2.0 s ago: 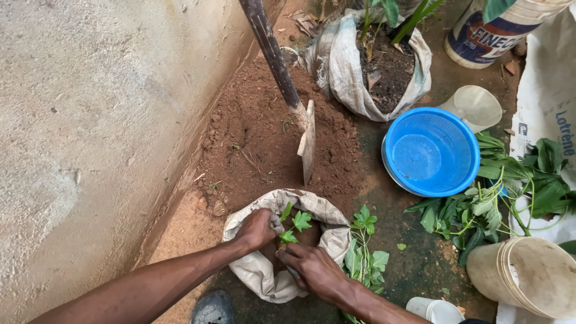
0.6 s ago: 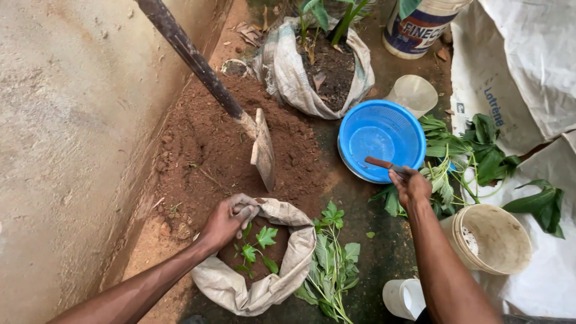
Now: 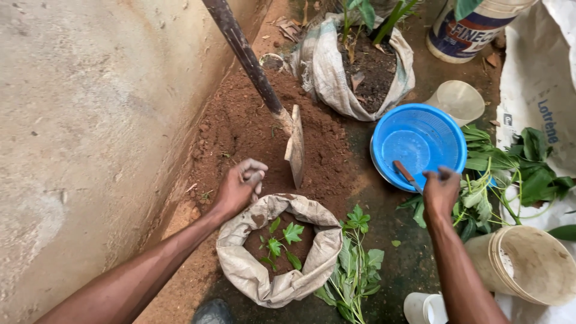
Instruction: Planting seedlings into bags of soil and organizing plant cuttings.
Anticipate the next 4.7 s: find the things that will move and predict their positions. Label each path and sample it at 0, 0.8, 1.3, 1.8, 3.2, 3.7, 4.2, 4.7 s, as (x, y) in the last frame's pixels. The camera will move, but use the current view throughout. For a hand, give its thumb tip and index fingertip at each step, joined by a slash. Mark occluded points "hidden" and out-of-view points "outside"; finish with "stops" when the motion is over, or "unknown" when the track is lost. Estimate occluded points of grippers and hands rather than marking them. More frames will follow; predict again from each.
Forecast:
beige sack of soil with lobed-leaf seedling: (280, 249) (280, 249) (277, 247) (277, 249) (264, 263) (273, 263) stops
left hand: (260, 175)/(266, 170) (233, 234)/(212, 215) (246, 260)/(225, 256) (235, 261)/(239, 257) (224, 279)/(229, 274) (227, 263)/(236, 266) (239, 265)/(225, 256) (239, 263)/(245, 259)
right hand: (427, 172)/(438, 169) (319, 225)/(330, 206) (317, 215)/(324, 204) (327, 222)/(322, 222) (298, 222)/(300, 212) (321, 236)/(332, 226) (317, 242)/(334, 227) (325, 235)/(317, 238)

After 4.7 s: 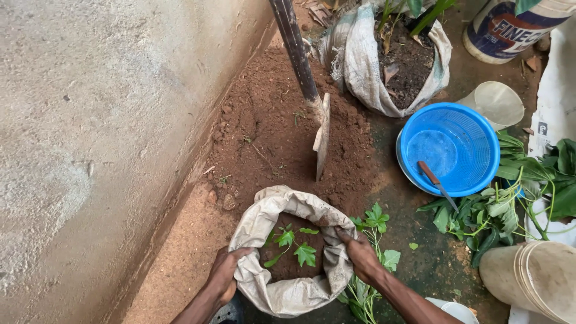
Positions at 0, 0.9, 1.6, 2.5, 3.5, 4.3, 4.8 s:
beige sack of soil with lobed-leaf seedling: (292, 252) (327, 208) hidden hidden hidden hidden hidden
left hand: (252, 250)/(257, 246) (243, 169)/(259, 175) unknown
right hand: (341, 231)/(331, 232) (420, 232)/(406, 228) unknown

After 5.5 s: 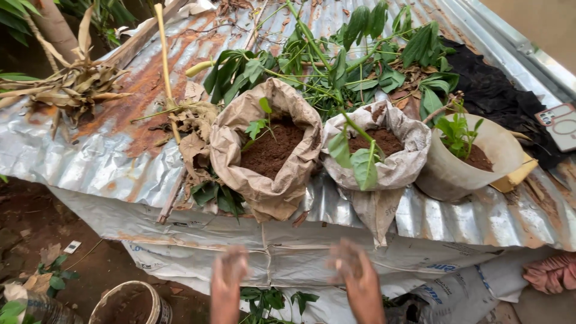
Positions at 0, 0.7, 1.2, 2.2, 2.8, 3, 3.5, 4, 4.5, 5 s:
left hand: (244, 259)/(238, 248) outside/(321, 323) outside outside unknown
right hand: (338, 260)/(342, 241) outside/(367, 323) outside outside outside outside outside outside outside outside

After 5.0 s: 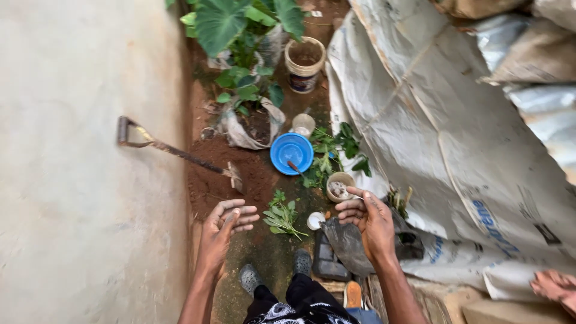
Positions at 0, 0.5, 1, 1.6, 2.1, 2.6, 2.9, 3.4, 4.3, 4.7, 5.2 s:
dark grey woven bag: (360, 243) (360, 243) (360, 243) (386, 218) (371, 222) (327, 192) (296, 195) (286, 219) (277, 202) (289, 196) (295, 204)
bunch of leafy branches with pale cut stems: (398, 201) (398, 201) (398, 201) (398, 201) (402, 188) (348, 157) (303, 155) (278, 172) (266, 182) (270, 175) (270, 192)
left hand: (237, 210)/(244, 202) (331, 200)/(333, 190) (380, 192)/(384, 186) (375, 203)/(379, 200) (349, 210)/(353, 209) (304, 196)/(303, 195) (292, 185)/(288, 200) (281, 205)/(290, 211) (239, 224)/(247, 226) (248, 212)/(254, 217) (257, 216)/(260, 222)
right hand: (368, 193)/(348, 189) (403, 225)/(393, 217) (418, 211)/(417, 205) (420, 218)/(429, 209) (392, 217)/(387, 208) (352, 200)/(344, 192) (311, 198)/(305, 198) (300, 216)/(295, 207) (324, 184)/(324, 186) (338, 177)/(334, 179) (335, 176)/(332, 182)

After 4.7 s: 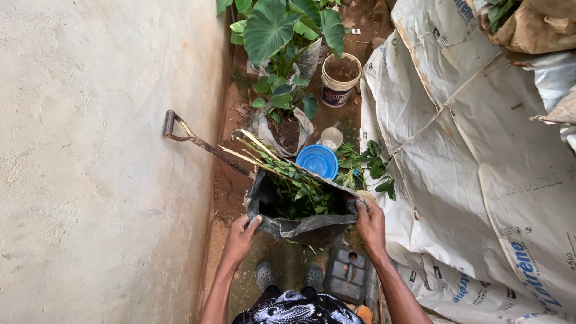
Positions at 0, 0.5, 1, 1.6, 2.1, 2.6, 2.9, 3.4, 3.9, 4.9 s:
dark grey woven bag: (301, 209) (306, 216) (310, 213) (307, 203) (292, 209) (296, 216) (300, 210) (310, 207) (296, 211) (298, 222)
bunch of leafy branches with pale cut stems: (290, 184) (286, 202) (282, 211) (270, 199) (266, 204) (276, 212) (278, 210) (283, 209) (274, 204) (272, 211)
left hand: (260, 218)/(265, 223) (267, 223)/(268, 229) (258, 198)/(252, 210) (245, 190)/(244, 187) (244, 192)/(226, 185) (243, 198)/(240, 196) (249, 199)/(227, 184) (255, 194)/(244, 177) (236, 181)/(235, 170) (267, 194)/(264, 182)
right hand: (358, 200)/(352, 202) (355, 199)/(351, 204) (361, 197)/(356, 203) (367, 206)/(366, 213) (330, 194)/(329, 193) (347, 184)/(352, 195) (354, 187)/(356, 200) (377, 193)/(373, 205) (344, 199)/(347, 200) (333, 186)/(332, 187)

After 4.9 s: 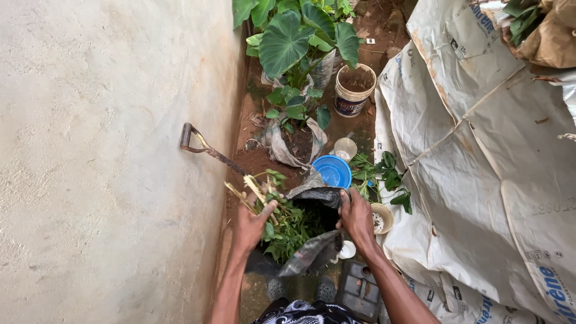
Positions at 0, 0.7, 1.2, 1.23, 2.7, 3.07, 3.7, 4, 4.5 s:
bunch of leafy branches with pale cut stems: (279, 221) (271, 216) (276, 210) (276, 210) (292, 204) (282, 198) (325, 199) (318, 203) (328, 185)
left hand: (274, 202)/(271, 189) (236, 183)/(239, 176) (211, 181)/(218, 188) (210, 180)/(218, 188) (172, 250)/(194, 254) (152, 213)/(182, 227) (256, 259)/(260, 258) (198, 251)/(227, 262) (191, 255)/(205, 255)
right hand: (342, 193)/(341, 194) (354, 202)/(355, 205) (337, 229)/(343, 216) (336, 229)/(342, 218) (328, 192)/(323, 190) (328, 192)/(319, 195) (347, 184)/(341, 182) (335, 190)/(323, 189) (330, 188)/(326, 182)

